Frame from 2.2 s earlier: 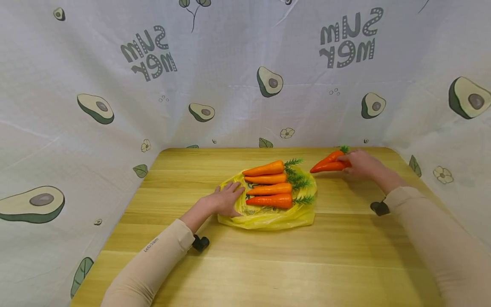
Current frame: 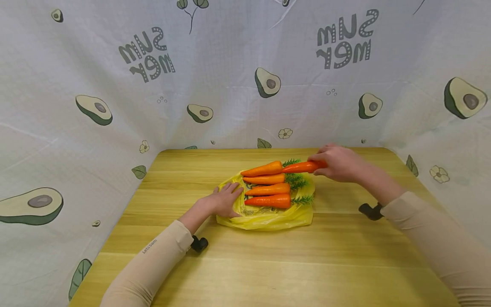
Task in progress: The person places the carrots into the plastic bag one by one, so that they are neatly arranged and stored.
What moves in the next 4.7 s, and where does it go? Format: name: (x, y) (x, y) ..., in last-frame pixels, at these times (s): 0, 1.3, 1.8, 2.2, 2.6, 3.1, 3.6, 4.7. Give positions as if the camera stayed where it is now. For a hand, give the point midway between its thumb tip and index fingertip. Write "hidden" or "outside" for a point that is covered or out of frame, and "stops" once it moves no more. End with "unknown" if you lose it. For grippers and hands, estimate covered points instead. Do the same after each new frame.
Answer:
orange carrot with green top: (305, 166) (269, 178) (265, 179) (265, 181) (265, 181) (266, 181) stops
right hand: (322, 170) (289, 179) (282, 181) (278, 183) (278, 182) (281, 180) (291, 167) (323, 154)

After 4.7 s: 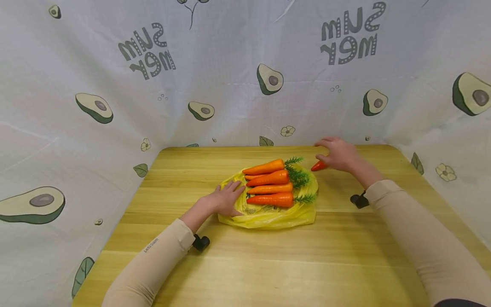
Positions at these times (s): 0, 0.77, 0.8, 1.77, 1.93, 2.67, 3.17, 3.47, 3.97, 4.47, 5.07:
right hand: (326, 153) (336, 154) (336, 154) (340, 159) (341, 160) (344, 162) (346, 163) (346, 164) (345, 163) (341, 160) (341, 158)

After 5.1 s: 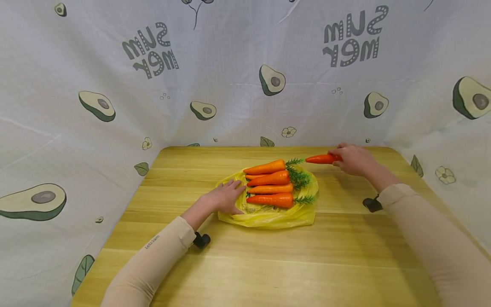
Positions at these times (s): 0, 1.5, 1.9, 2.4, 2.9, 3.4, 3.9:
orange carrot with green top: (325, 159) (322, 156) (309, 160) (296, 170) (281, 177) (271, 186) (267, 190)
right hand: (341, 160) (339, 157) (328, 163) (315, 172) (298, 179) (290, 186) (283, 191)

